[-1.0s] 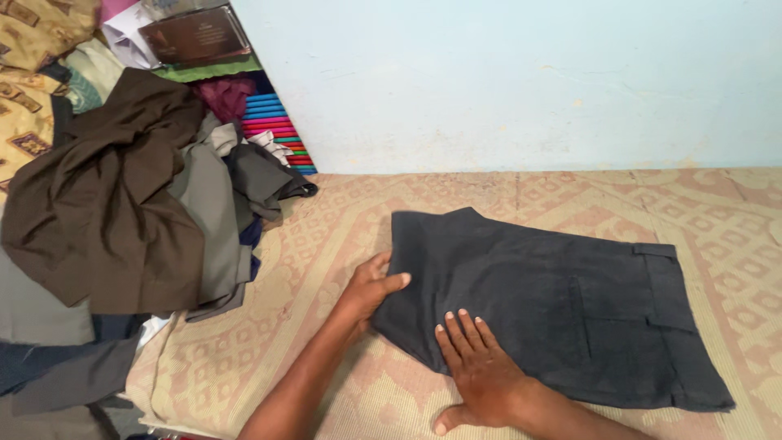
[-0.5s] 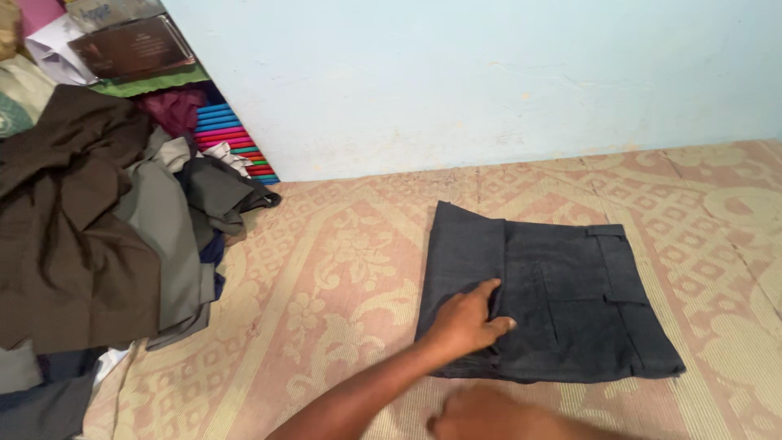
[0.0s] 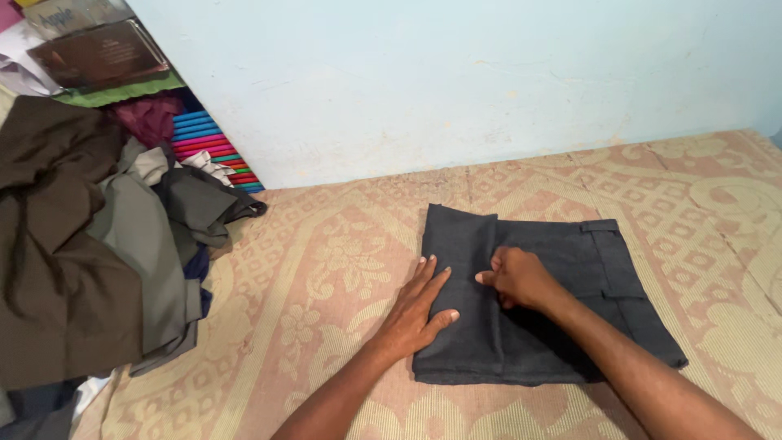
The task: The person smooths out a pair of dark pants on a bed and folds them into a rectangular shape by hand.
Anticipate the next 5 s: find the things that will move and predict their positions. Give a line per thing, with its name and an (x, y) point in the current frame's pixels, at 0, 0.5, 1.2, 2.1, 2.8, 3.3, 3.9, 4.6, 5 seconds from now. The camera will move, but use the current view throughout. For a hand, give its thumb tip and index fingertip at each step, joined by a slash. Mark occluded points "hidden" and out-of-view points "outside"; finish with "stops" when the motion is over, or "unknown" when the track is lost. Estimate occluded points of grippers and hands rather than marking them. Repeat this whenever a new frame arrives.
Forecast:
dark gray pants: (544, 302) (541, 302) (543, 300) (543, 300) (543, 300) (543, 300) (538, 305) (501, 289) (471, 291)
left hand: (458, 315)/(446, 269) (472, 341)/(469, 295) (500, 402)/(522, 352) (465, 257)/(458, 234) (488, 259)/(468, 218) (505, 340)/(508, 260) (508, 342)/(506, 266) (526, 352)/(512, 290) (524, 390)/(503, 361)
right hand: (478, 276)/(501, 280) (492, 273)/(505, 260) (469, 292)/(466, 245) (456, 326)/(461, 260) (473, 393)/(447, 324) (518, 348)/(510, 301) (603, 275)/(625, 273) (509, 233)/(521, 237) (423, 270)/(448, 234)

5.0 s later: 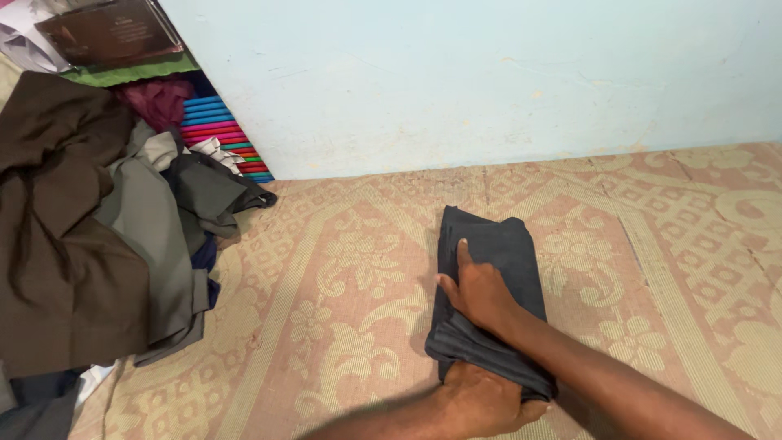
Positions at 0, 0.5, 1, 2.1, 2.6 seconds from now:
left hand: (543, 412)/(520, 377) (552, 416)/(538, 377) (558, 430)/(542, 379) (529, 380)/(513, 370) (527, 380)/(510, 373)
right hand: (439, 277)/(467, 240) (432, 330)/(444, 266) (438, 360)/(428, 295) (437, 300)/(423, 272) (439, 336)/(435, 304)

